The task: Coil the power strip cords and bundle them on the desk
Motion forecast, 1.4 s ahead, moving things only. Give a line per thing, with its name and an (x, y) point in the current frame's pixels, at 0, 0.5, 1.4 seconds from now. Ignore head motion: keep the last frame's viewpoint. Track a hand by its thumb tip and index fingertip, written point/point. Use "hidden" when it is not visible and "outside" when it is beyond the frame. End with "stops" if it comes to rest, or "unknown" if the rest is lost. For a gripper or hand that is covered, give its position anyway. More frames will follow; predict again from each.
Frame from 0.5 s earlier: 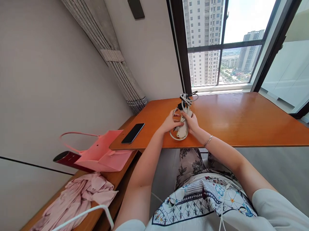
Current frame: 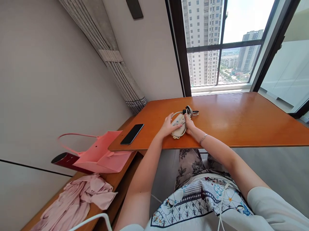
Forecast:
white power strip with bundled cords: (181, 124) (178, 124) (159, 119)
left hand: (182, 125)/(173, 112) (181, 139)/(175, 119) (159, 129)/(152, 118)

